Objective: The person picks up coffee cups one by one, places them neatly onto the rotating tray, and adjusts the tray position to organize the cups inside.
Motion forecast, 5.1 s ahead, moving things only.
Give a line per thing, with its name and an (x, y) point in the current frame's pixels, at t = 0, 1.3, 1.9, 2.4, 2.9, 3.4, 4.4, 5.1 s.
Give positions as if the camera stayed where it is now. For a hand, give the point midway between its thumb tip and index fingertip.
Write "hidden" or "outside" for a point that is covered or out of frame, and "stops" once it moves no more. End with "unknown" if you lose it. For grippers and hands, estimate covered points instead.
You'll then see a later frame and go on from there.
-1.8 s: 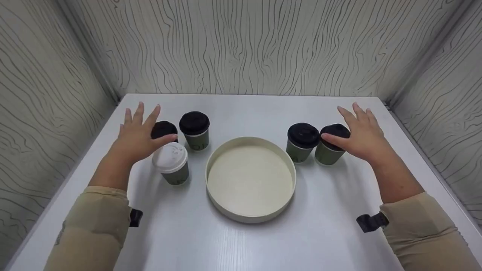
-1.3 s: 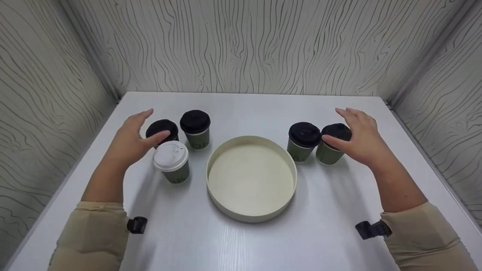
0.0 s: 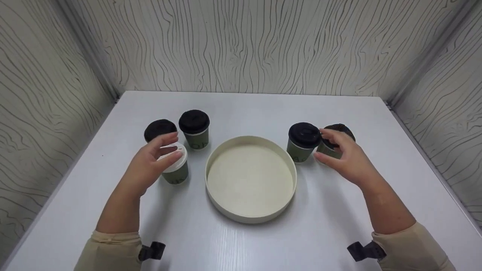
left hand: (187, 151) (166, 150) (162, 153) (160, 157) (162, 162) (166, 164) (170, 164) (173, 164)
right hand: (322, 149) (302, 172) (300, 173) (297, 174) (297, 178) stops

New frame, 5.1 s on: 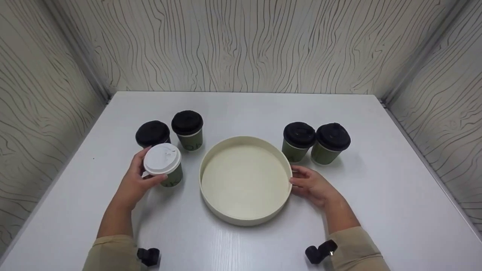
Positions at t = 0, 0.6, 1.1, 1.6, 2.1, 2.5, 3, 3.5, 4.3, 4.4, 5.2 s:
green coffee cup with white lid: (165, 165) (165, 165) (164, 163) (173, 153) (187, 141) (199, 136) (214, 135) (225, 135) (229, 139) stops
left hand: (166, 167) (167, 167) (165, 165) (174, 156) (188, 144) (201, 139) (216, 136) (227, 136) (232, 138) stops

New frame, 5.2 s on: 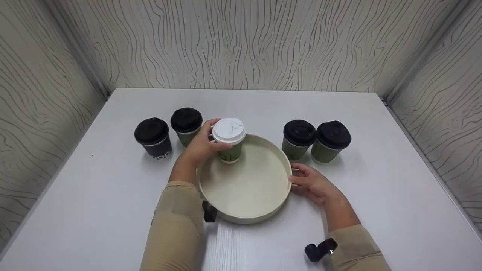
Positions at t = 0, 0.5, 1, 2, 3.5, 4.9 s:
left hand: (233, 138) (232, 139) (230, 139) (221, 135) (167, 113) (138, 134)

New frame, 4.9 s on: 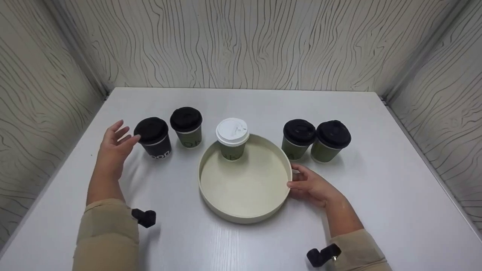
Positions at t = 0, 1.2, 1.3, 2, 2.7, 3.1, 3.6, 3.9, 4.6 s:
black coffee cup with black lid: (154, 138) (155, 137) (155, 137) (156, 137) (155, 139) (154, 140) (154, 138) (162, 137) (184, 138)
left hand: (137, 134) (152, 137) (153, 137) (157, 138) (156, 140) (155, 140) (154, 138) (161, 137) (183, 138)
right hand: (292, 182) (292, 183) (292, 183) (292, 184) (291, 183) (291, 182) (293, 176) (292, 169) (292, 170)

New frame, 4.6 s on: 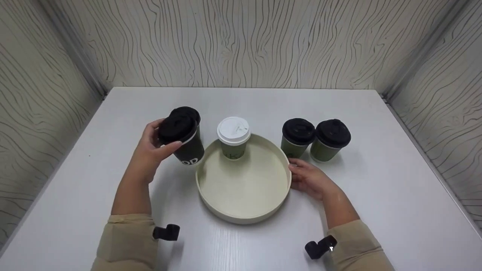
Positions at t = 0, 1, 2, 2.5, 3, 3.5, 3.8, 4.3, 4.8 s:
black coffee cup with black lid: (182, 139) (214, 149) (216, 159) (215, 160) (215, 162) (215, 161) (215, 161) (215, 161) (217, 154)
left hand: (181, 138) (211, 146) (214, 156) (214, 157) (214, 161) (215, 161) (215, 161) (213, 160) (211, 156)

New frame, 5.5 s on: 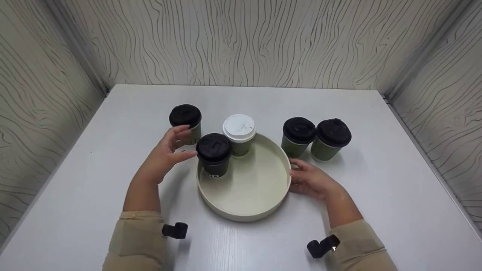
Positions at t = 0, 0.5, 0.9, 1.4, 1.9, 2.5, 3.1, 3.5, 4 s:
left hand: (199, 146) (192, 142) (190, 140) (184, 135) (176, 126) (171, 124) (180, 120) unknown

